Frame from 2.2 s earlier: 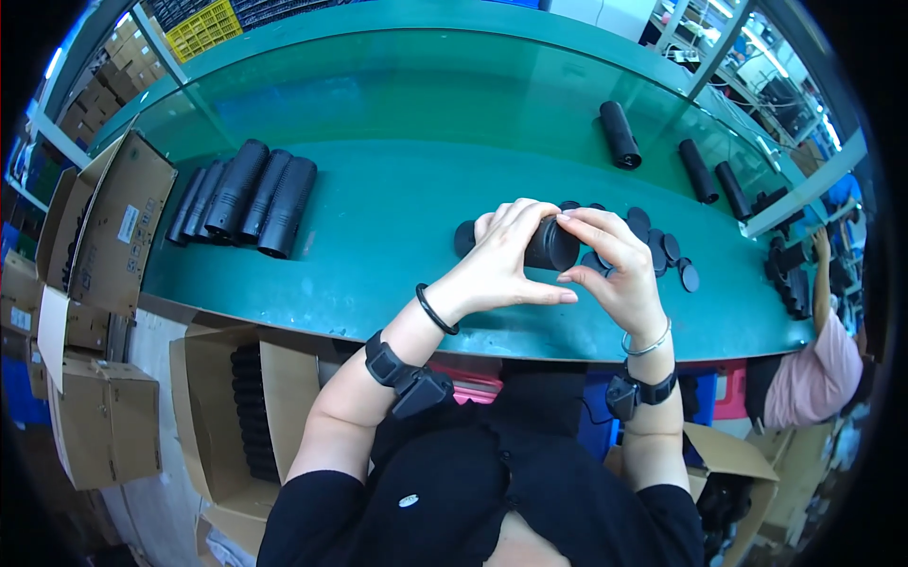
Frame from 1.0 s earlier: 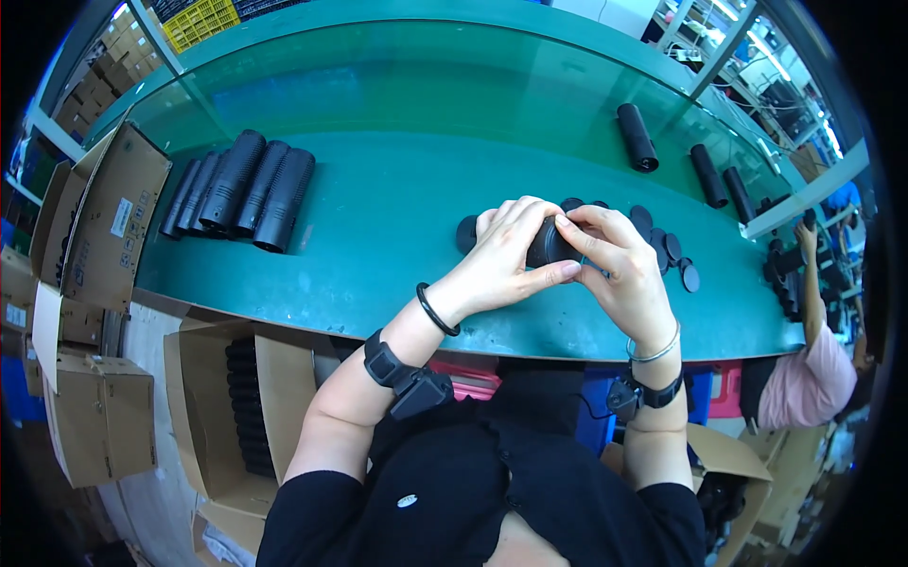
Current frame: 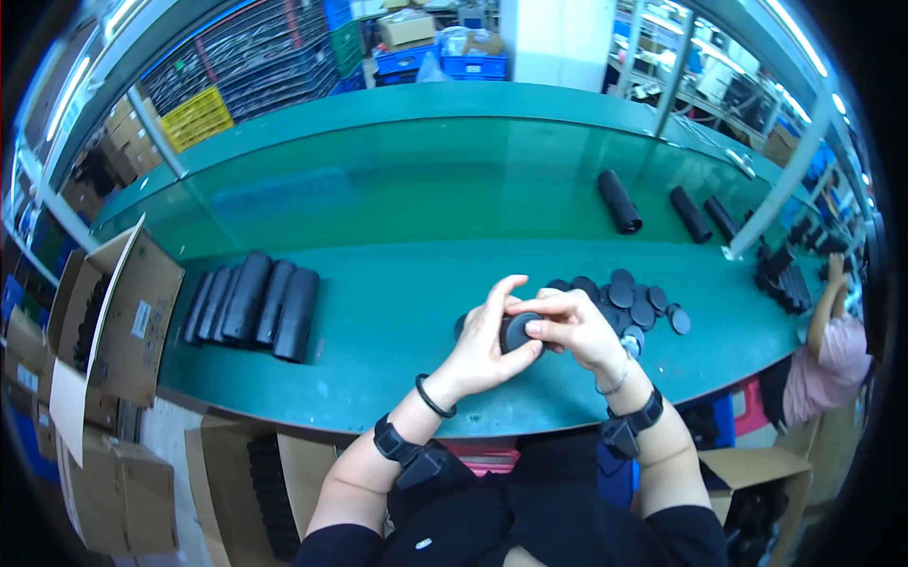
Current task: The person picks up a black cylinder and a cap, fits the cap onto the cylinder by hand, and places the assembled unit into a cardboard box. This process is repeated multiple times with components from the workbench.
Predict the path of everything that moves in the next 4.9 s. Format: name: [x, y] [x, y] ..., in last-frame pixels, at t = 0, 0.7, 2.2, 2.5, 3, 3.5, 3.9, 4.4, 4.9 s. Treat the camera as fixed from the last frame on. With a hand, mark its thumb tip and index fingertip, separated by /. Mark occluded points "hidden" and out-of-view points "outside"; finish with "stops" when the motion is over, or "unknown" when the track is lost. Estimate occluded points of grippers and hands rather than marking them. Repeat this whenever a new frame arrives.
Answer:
black cylinder tube: [494, 330] [474, 340] [578, 247] stops
round black cap: [524, 335] [433, 323] [562, 224] stops
black cylinder tube: [297, 313] [297, 313] [419, 336] [448, 349] [474, 363] [467, 355] [473, 341] [478, 346] [485, 346]
round black cap: [559, 289] [559, 289] [534, 291] [520, 300] [508, 318] [527, 306] [529, 308] [524, 329] [549, 368]
left hand: [536, 347]/[521, 277] [412, 295]/[434, 265] [440, 339]/[416, 286] [475, 365]/[468, 305] [495, 378]/[503, 311] [501, 363]/[483, 303] [502, 347]/[488, 294] [521, 354]/[512, 299] [517, 359]/[511, 307]
right hand: [527, 330]/[509, 309] [494, 379]/[475, 305] [546, 279]/[545, 278] [533, 292]/[531, 284] [529, 322]/[492, 295] [552, 303]/[517, 271] [548, 327]/[527, 277] [533, 355]/[515, 304] [555, 391]/[524, 344]

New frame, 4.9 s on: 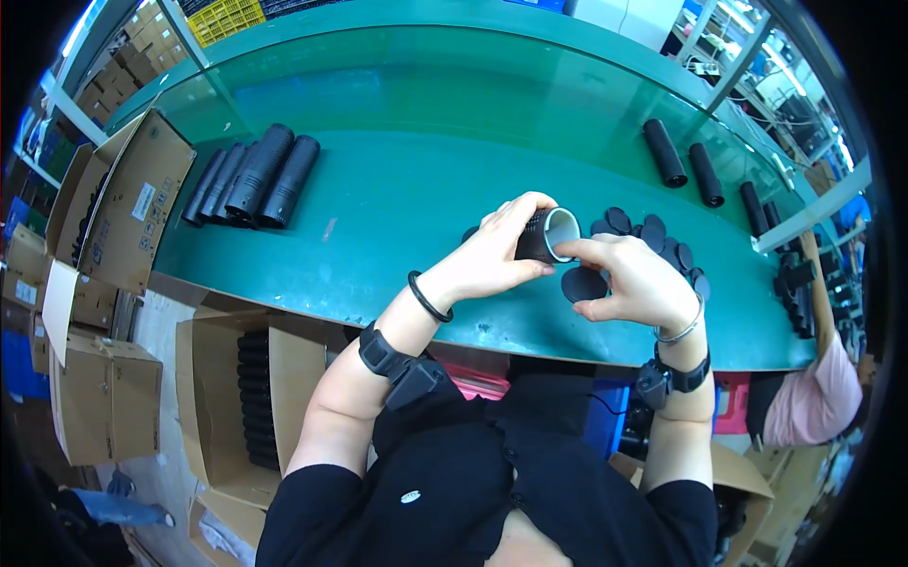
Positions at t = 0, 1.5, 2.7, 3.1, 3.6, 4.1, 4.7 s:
black cylinder tube: [526, 237] [519, 236] [534, 233] [535, 244] [544, 237] [537, 235] [545, 241]
round black cap: [583, 285] [568, 231] [563, 232] [539, 245] [547, 236] [568, 236] [575, 245]
left hand: [548, 269]/[553, 211] [573, 252]/[557, 207] [573, 252]/[563, 210] [548, 254]/[543, 200] [561, 256]/[548, 184] [576, 265]/[560, 196] [587, 280]/[573, 216]
right hand: [584, 312]/[560, 252] [570, 260]/[562, 207] [564, 262]/[561, 212] [547, 240]/[538, 204] [553, 225]/[531, 205] [581, 246]/[564, 201] [589, 278]/[582, 217]

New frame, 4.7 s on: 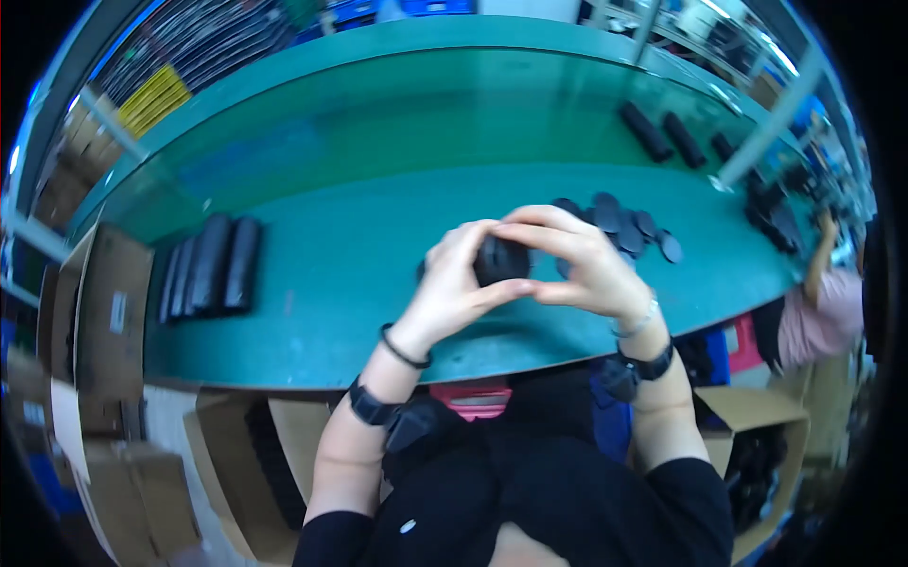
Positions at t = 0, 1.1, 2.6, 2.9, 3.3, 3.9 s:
black cylinder tube: [478, 264] [469, 263] [450, 264] [437, 253] [442, 273] [464, 219]
round black cap: [508, 259] [509, 253] [448, 260] [433, 248] [442, 273] [436, 186]
left hand: [530, 289]/[501, 228] [529, 275]/[504, 227] [474, 276]/[443, 202] [452, 259]/[421, 192] [462, 276]/[421, 201] [453, 253]/[437, 215]
right hand: [531, 288]/[503, 232] [534, 276]/[499, 235] [467, 243]/[442, 234] [446, 234]/[420, 226] [447, 241]/[425, 239] [532, 232]/[521, 187]

